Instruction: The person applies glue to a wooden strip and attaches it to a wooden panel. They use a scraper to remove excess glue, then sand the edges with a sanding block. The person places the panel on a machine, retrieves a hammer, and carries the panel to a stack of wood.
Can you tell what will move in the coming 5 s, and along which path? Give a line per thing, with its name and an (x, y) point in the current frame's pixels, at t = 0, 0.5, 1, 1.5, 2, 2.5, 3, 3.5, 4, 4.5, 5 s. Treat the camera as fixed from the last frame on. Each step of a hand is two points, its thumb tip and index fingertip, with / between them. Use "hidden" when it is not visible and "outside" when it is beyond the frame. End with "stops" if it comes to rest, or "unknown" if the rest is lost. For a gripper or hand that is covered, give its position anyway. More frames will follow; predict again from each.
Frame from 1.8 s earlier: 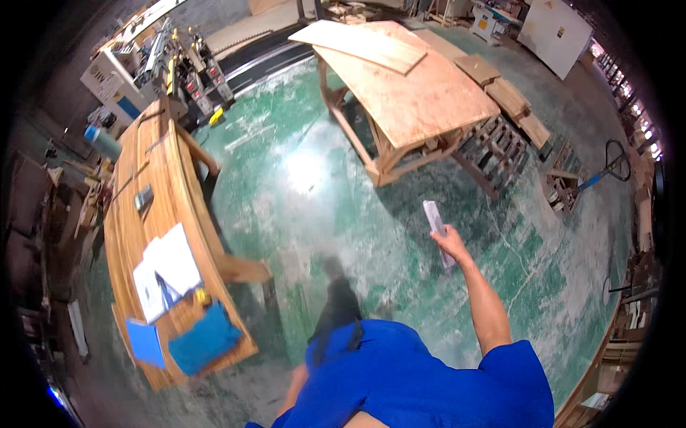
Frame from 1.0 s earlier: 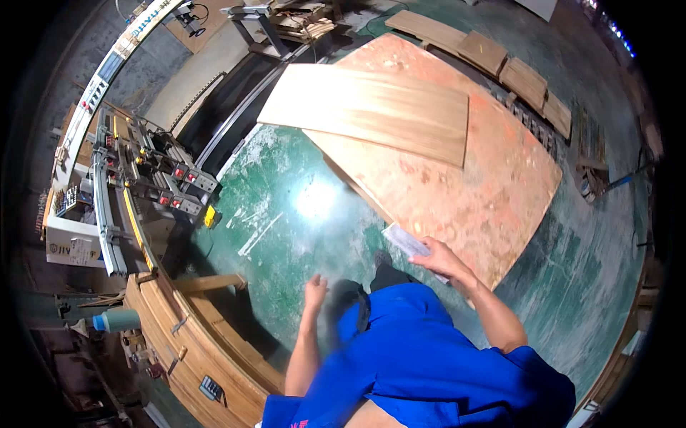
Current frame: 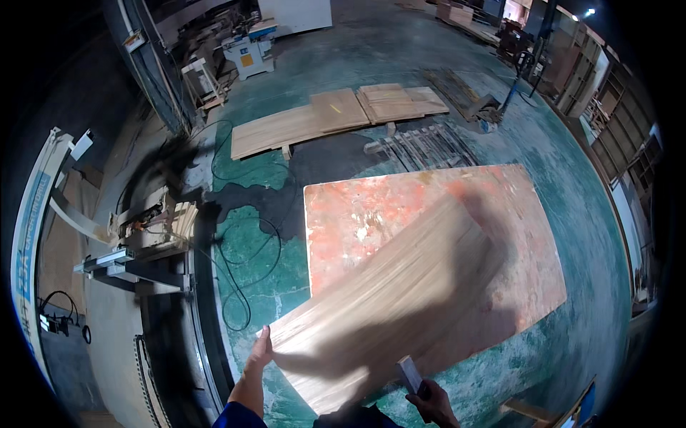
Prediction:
long wooden panel: (386, 300) (387, 279) (406, 337) (413, 353) (433, 329) (433, 326) (430, 319) (433, 311) (428, 311) stops
white sanding block: (414, 382) outside outside (431, 374) (439, 363) (482, 333) (496, 326) (490, 332) (473, 344) (453, 361) (440, 363)
left hand: (267, 327)/(279, 327) (237, 311)/(244, 308) (267, 398)/(270, 389) outside/(271, 427) outside/(270, 426) outside/(269, 426) outside/(273, 426) outside outside/(275, 425) outside outside
right hand: (410, 397)/(418, 387) outside/(409, 426) (380, 427)/(394, 427) (423, 371)/(472, 374) (427, 361)/(463, 364) (476, 329)/(501, 333) (489, 320)/(513, 323) (483, 328)/(511, 329) (464, 340)/(494, 342) (453, 348)/(482, 351) (440, 353)/(474, 358)

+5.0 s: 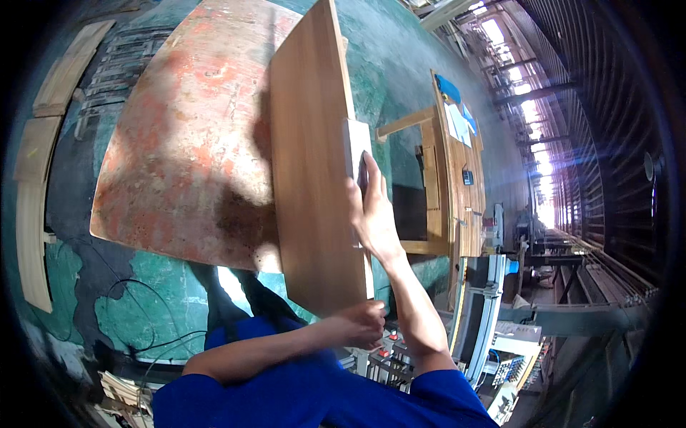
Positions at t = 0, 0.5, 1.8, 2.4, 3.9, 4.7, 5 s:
white sanding block: (360, 177) (354, 188) (352, 136) (367, 183) (365, 133) (361, 185) (365, 101)
right hand: (355, 172)/(374, 148) (349, 188)/(367, 161) (349, 141)/(364, 122) (361, 184)/(373, 156) (360, 136)/(372, 118) (357, 201)/(368, 171) (360, 100)/(382, 92)

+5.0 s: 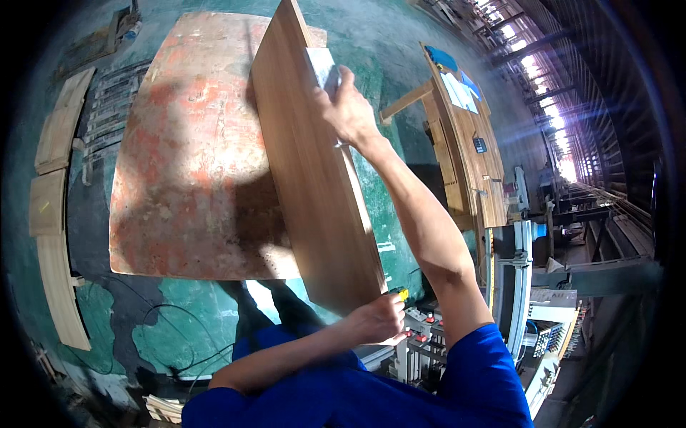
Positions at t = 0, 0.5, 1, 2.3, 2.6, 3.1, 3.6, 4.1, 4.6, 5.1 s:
long wooden panel: (311, 160) (306, 160) (304, 160) (306, 156) (304, 153) (306, 145) (307, 153) (308, 159) (305, 153) (304, 155)
white sanding block: (328, 88) (375, 158) (361, 179) (348, 166) (330, 109) (328, 89) (325, 75) (330, 99) (357, 213) (358, 181)
right hand: (321, 89)/(345, 73) (371, 166)/(374, 163) (360, 191)/(372, 192) (349, 187)/(362, 149) (333, 128)/(345, 103) (331, 108)/(342, 86) (325, 87)/(337, 70) (327, 117)/(337, 95) (389, 246)/(366, 211) (357, 206)/(366, 170)

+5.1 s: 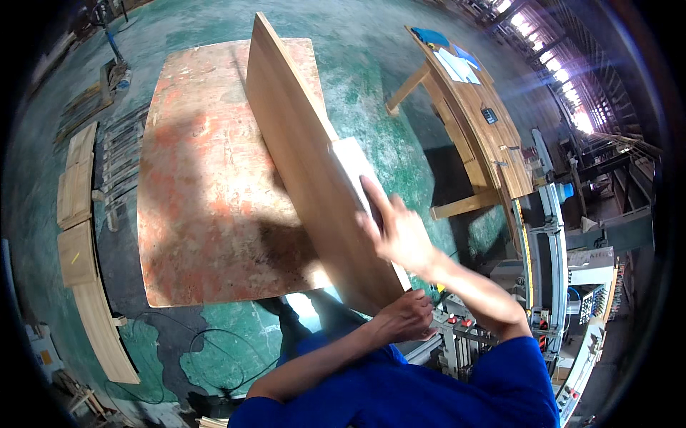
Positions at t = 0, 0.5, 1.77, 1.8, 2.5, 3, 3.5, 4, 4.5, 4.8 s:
white sanding block: (361, 184) (316, 120) (311, 103) (308, 102) (306, 123) (297, 108) (332, 159) (314, 101) (311, 94) (340, 174)
right hand: (364, 208)/(368, 171) (322, 142)/(328, 115) (316, 121)/(318, 96) (317, 129)/(318, 103) (319, 152)/(315, 122) (317, 139)/(312, 109) (343, 185)/(344, 148) (317, 131)/(323, 104) (313, 121)/(321, 100) (343, 197)/(345, 158)

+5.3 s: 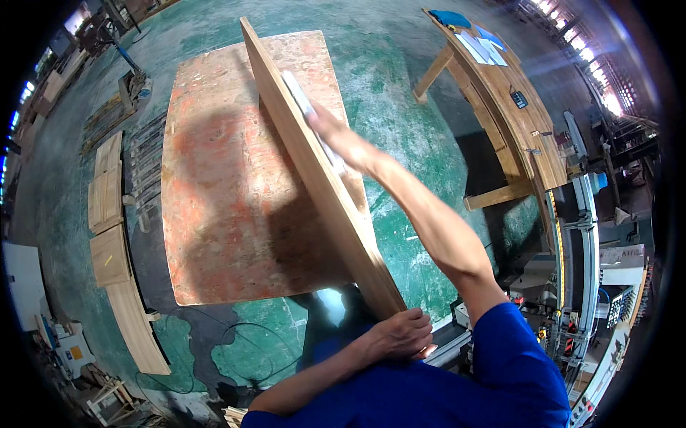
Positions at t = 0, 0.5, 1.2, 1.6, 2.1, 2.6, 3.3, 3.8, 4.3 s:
long wooden panel: (311, 171) (316, 165) (324, 169) (325, 173) (323, 172) (333, 173) (409, 269) (385, 299) (398, 309)
white sanding block: (312, 120) (331, 134) (318, 104) (307, 122) (338, 176) (418, 147) (387, 359) (260, 398) hidden
left hand: (435, 348)/(414, 342) (438, 348)/(419, 340) (449, 339)/(429, 333) (445, 341)/(430, 336) (449, 342)/(430, 335) (445, 342)/(424, 337) (436, 333)/(429, 327) (454, 284)/(443, 267) (437, 293)/(433, 285)
right hand: (316, 117)/(318, 103) (342, 137)/(336, 124) (327, 131)/(333, 101) (322, 151)/(327, 118) (347, 195)/(351, 156) (399, 159)/(418, 150) (378, 366)/(376, 370) (263, 399)/(257, 398) outside

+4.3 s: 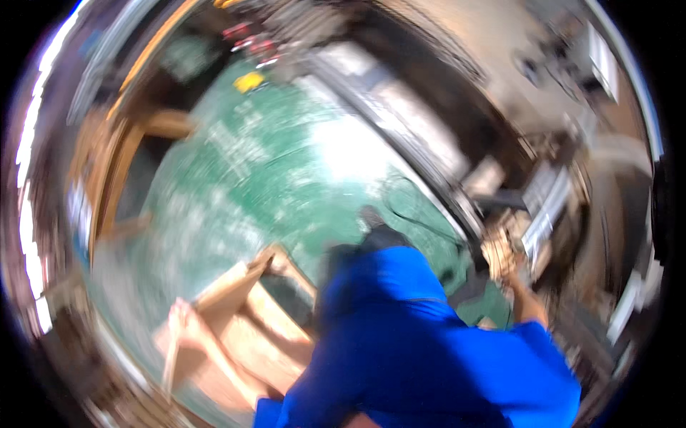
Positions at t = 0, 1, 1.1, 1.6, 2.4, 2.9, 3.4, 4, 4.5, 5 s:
long wooden panel: (209, 316) (178, 359) (179, 365) (233, 372) (235, 338) (186, 234) (241, 69) (281, 10) outside outside
left hand: (179, 302)/(179, 304) (195, 297)/(196, 307) (201, 313)/(198, 319) (263, 382)/(272, 370) (302, 374)/(308, 363) (211, 316)/(228, 312) (187, 146)/(194, 154) (223, 31)/(224, 42) (219, 7)/(217, 11) outside
right hand: (503, 252)/(505, 259) (226, 240)/(226, 239) (234, 257)/(235, 256) (251, 268)/(251, 263) (225, 300)/(227, 296) (221, 201)/(241, 210) (307, 91)/(307, 109) (324, 40)/(315, 53) outside outside

